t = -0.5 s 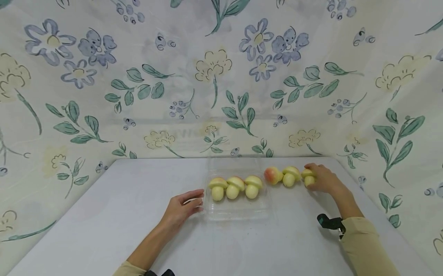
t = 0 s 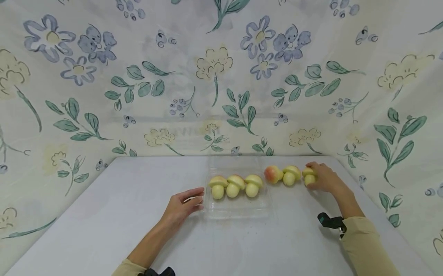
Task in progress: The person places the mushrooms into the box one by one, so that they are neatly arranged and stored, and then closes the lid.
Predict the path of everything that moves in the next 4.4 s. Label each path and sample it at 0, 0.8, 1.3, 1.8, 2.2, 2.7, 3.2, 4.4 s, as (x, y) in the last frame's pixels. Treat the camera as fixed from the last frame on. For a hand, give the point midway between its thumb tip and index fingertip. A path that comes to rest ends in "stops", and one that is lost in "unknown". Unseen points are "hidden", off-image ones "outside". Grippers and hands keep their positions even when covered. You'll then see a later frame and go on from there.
yellow toy mushroom with pink cap: (309, 176) (302, 164) (281, 168) (264, 178) (253, 185) (236, 191) (223, 193) (217, 201)
right hand: (294, 175) (286, 164) (266, 168) (251, 176) (239, 184) (222, 189) (210, 192) (211, 195)

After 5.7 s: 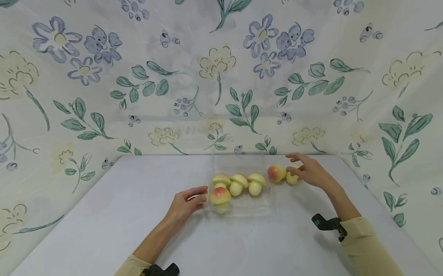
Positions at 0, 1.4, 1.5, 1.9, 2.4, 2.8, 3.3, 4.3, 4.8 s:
yellow toy mushroom with pink cap: (293, 175) (294, 175) (295, 174) (297, 174) (297, 173) (296, 173) (292, 165) (270, 173) (257, 183)
right hand: (274, 163) (279, 170) (279, 171) (280, 173) (281, 171) (280, 170) (276, 164) (255, 171) (242, 180)

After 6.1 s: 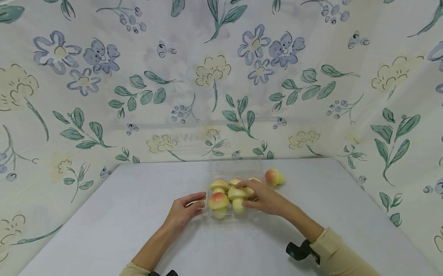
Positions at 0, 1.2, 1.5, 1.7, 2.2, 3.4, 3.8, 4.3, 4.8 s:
yellow toy mushroom with pink cap: (275, 177) (275, 177) (275, 177) (275, 177) (275, 177) (280, 177) (282, 177) (284, 179) (284, 179)
right hand: (228, 195) (239, 188) (248, 180) (255, 176) (264, 175) (269, 176) stops

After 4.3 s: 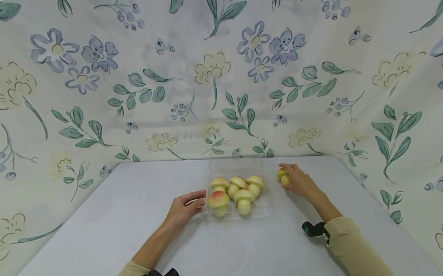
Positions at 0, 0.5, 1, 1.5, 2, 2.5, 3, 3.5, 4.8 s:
yellow toy mushroom with pink cap: (284, 177) (285, 178) (284, 177) (283, 174) (279, 171) (271, 175) (265, 181) (260, 189) (257, 199)
right hand: (270, 174) (271, 176) (270, 176) (269, 172) (266, 170) (258, 175) (252, 181) (247, 189) (245, 196)

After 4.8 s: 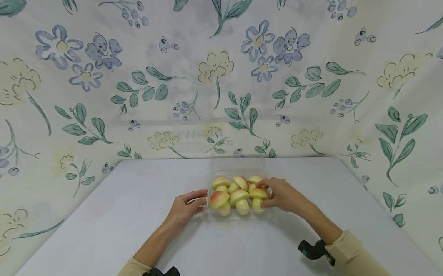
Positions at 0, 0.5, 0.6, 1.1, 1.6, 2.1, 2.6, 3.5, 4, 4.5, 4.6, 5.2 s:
right hand: (247, 196) (247, 195) (247, 194) (249, 189) (255, 183) (258, 181) (259, 172) (253, 164) (253, 159) (256, 150) (257, 150) (263, 160)

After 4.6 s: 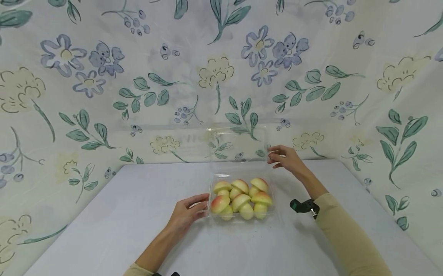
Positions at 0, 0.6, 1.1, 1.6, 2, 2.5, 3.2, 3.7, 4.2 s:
left hand: (197, 199) (197, 198) (196, 197) (195, 194) (193, 192) (192, 191) (194, 194) (195, 196) unknown
right hand: (258, 153) (263, 163) (266, 174) (264, 182) (262, 182) (259, 181) (259, 189) (258, 190) unknown

